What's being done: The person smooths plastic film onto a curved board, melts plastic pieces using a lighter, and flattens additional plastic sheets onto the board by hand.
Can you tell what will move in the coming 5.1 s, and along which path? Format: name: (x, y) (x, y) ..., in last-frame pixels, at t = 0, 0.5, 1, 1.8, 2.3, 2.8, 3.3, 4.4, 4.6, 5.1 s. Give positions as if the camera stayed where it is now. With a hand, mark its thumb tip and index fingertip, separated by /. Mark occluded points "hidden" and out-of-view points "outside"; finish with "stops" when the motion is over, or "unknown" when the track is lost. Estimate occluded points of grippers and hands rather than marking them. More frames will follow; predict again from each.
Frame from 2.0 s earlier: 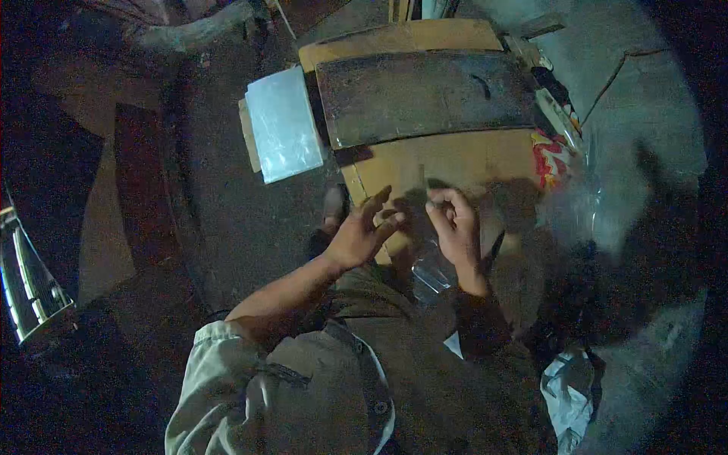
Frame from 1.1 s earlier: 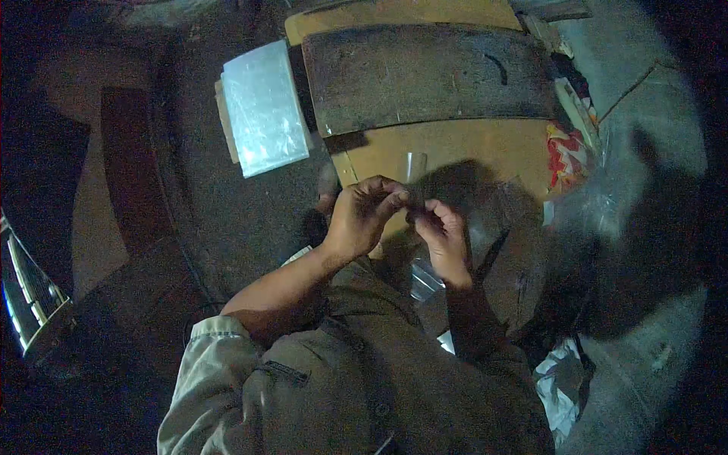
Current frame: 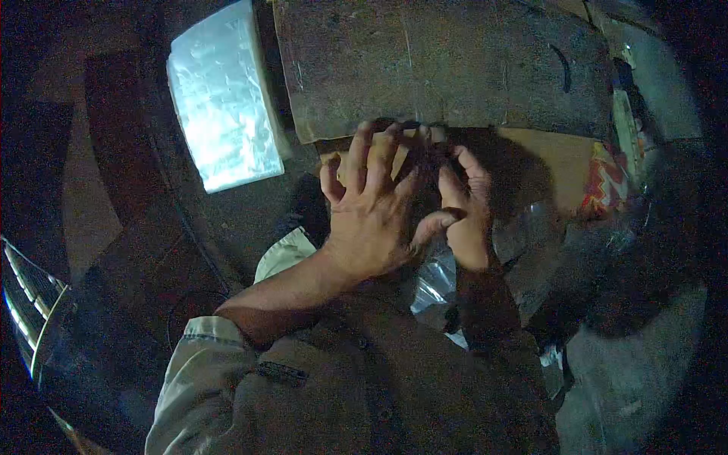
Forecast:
clear plastic film sheet: (409, 102) (408, 102) (408, 99) (408, 99) (408, 99) (408, 99) (408, 99) (403, 126) (407, 139) (414, 138)
curved black incense coil piece: (564, 66) (564, 66) (564, 66) (459, 107) (439, 112) (464, 105) (515, 147) (496, 183) (493, 209) (505, 257)
left hand: (452, 219)/(425, 145) (454, 218)/(427, 137) (453, 215)/(430, 137) (449, 211)/(427, 135) (446, 216)/(424, 144) (444, 213)/(424, 135) (443, 213)/(422, 136) (325, 116)/(353, 144) (332, 126)/(354, 151) (363, 123)/(389, 137)
right hand: (441, 166)/(453, 148) (436, 158)/(438, 152) (551, 101)/(566, 100) (479, 122)/(483, 111) (462, 126)/(463, 113) (481, 125)/(485, 113) (531, 172)/(524, 154) (506, 206)/(514, 196) (498, 231)/(503, 217) (505, 268)/(510, 256)

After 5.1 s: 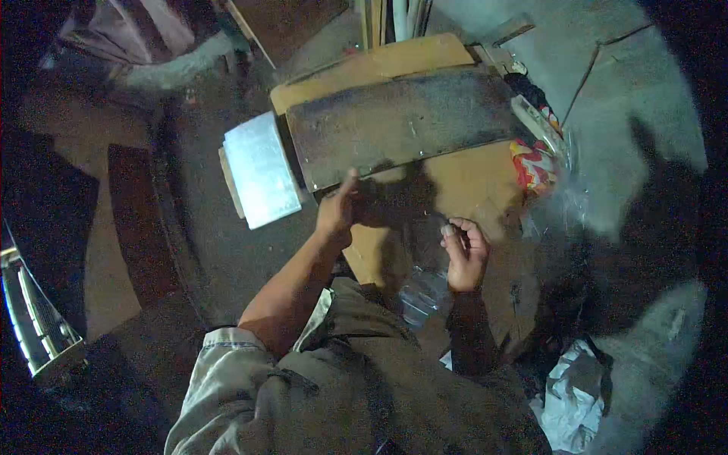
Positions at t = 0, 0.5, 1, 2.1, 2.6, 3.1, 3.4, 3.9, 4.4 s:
clear plastic film sheet: (375, 182) (354, 169) (422, 242) (438, 256) (437, 259) (459, 269) (468, 280) (469, 275) (475, 296)
curved black incense coil piece: (444, 220) (498, 233) (492, 230) (506, 227) (517, 225) (565, 222) (626, 260) (588, 269) (462, 325)
clear plastic offcut: hidden (328, 142) (373, 191) (390, 173) (398, 179) (520, 236) (589, 251) (588, 233) hidden
left hand: (343, 172)/(361, 183) (383, 216)/(389, 219) (427, 277)/(433, 265) (455, 324)/(460, 304) (454, 327)/(454, 318) (457, 323)/(462, 308) (452, 321)/(452, 307) (437, 316)/(441, 299) (445, 334)/(457, 307)
right hand: (449, 228)/(451, 222) (495, 246)/(490, 240) (463, 249)/(502, 230) (470, 262)/(512, 223) (470, 284)/(506, 223) (527, 264)/(567, 232) (604, 269)/(625, 261) (582, 277)/(590, 268) (464, 345)/(472, 326)

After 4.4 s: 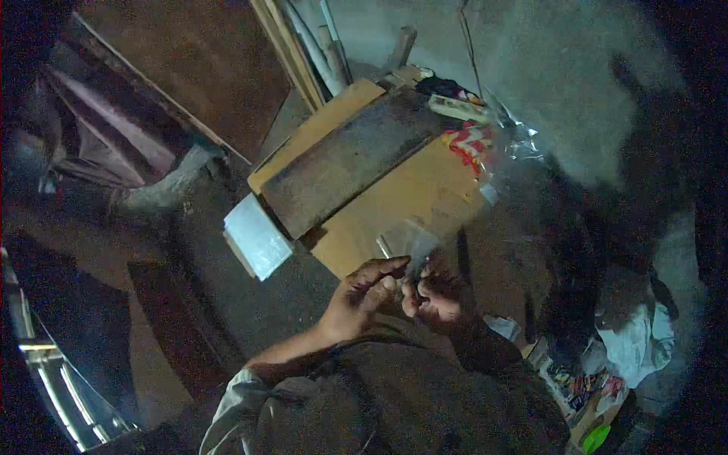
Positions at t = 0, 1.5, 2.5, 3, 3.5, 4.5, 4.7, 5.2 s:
clear plastic film sheet: (412, 248) (353, 278) stops
curved black incense coil piece: (412, 273) (299, 269) (279, 308) (256, 314) (257, 302) (271, 296) (271, 299) (272, 303)
blue lighter: hidden hidden (356, 327) (297, 314) (290, 305) (295, 300) (297, 301) (300, 306)
left hand: (391, 279)/(400, 261) (295, 277)/(299, 277) (271, 319)/(275, 316) (252, 328)/(256, 326) (253, 317)/(255, 317) (266, 309)/(269, 305) (267, 312)/(270, 309) (267, 318)/(270, 314)
right hand: (421, 289)/(423, 273) (525, 380)/(531, 379) (360, 320)/(358, 296) (286, 292)/(287, 296) (285, 287)/(282, 280) (282, 270)/(285, 282) (283, 275)/(288, 284) (287, 281)/(290, 290)

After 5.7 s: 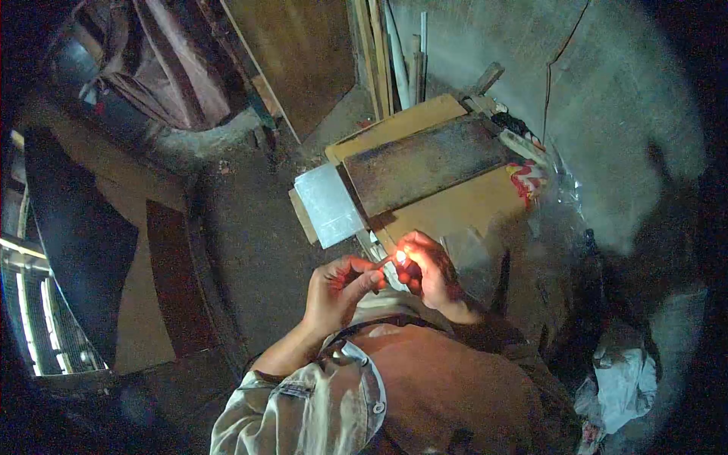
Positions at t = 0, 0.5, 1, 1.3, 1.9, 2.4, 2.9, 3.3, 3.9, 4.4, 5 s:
blue lighter: (412, 271) (412, 273) (415, 274) (416, 274) (416, 272) (416, 271) (414, 271) (413, 273) (411, 273) (413, 273) (444, 263)
right hand: (408, 242)/(402, 253) (408, 246)/(401, 256) (412, 246)/(406, 256) (411, 248)/(406, 257) (412, 244)/(406, 254) (413, 242)/(406, 253) (413, 243)/(406, 254) (411, 246)/(405, 256) (409, 248)/(400, 257) (409, 246)/(402, 259) (457, 242)/(446, 245)

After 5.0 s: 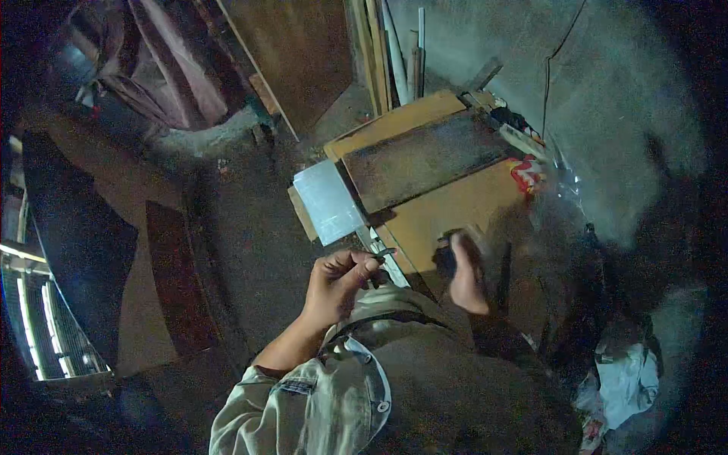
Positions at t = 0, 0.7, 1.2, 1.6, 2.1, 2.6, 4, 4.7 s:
curved black incense coil piece: (383, 254) (372, 241) (378, 234) (390, 230) (468, 201) (434, 196) (444, 123) (443, 127)
left hand: (373, 263)/(376, 265) (367, 245)/(382, 251) (374, 239)/(387, 242) (386, 236)/(392, 241) (404, 256)/(409, 244) (381, 270)/(386, 265) (375, 268)/(376, 268) (376, 271)/(377, 275)
right hand: (458, 238)/(447, 242) (535, 324)/(539, 322) (530, 323)/(532, 322) (494, 264)/(490, 258) (468, 219)/(464, 215) (450, 206)/(449, 204) (441, 126)/(445, 128) (460, 152)/(465, 152)

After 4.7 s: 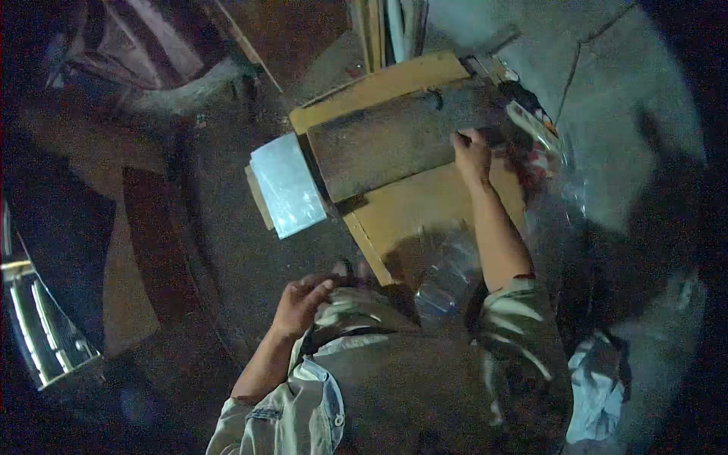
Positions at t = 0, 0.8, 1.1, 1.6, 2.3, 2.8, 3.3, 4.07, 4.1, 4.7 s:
clear plastic film sheet: (452, 244) (452, 244) (452, 244) (452, 244) (452, 244) (452, 244) (452, 244) (447, 237) (448, 235) (472, 275)
left hand: (330, 285)/(333, 284) (365, 303)/(368, 296) (372, 310)/(377, 304) (375, 320)/(377, 311) (382, 330)/(387, 309) (386, 323)/(391, 310) (390, 326)/(395, 310) (389, 347)/(408, 297) (388, 349)/(409, 294) (461, 300)/(462, 290)
right hand: (455, 133)/(461, 132) (467, 263)/(479, 260) (472, 259)/(483, 250) (477, 254)/(477, 251) (475, 250)/(470, 249) (468, 231)/(475, 231) (470, 234)/(474, 232) (463, 234)/(470, 225) (466, 233)/(473, 225) (485, 292)/(493, 280)

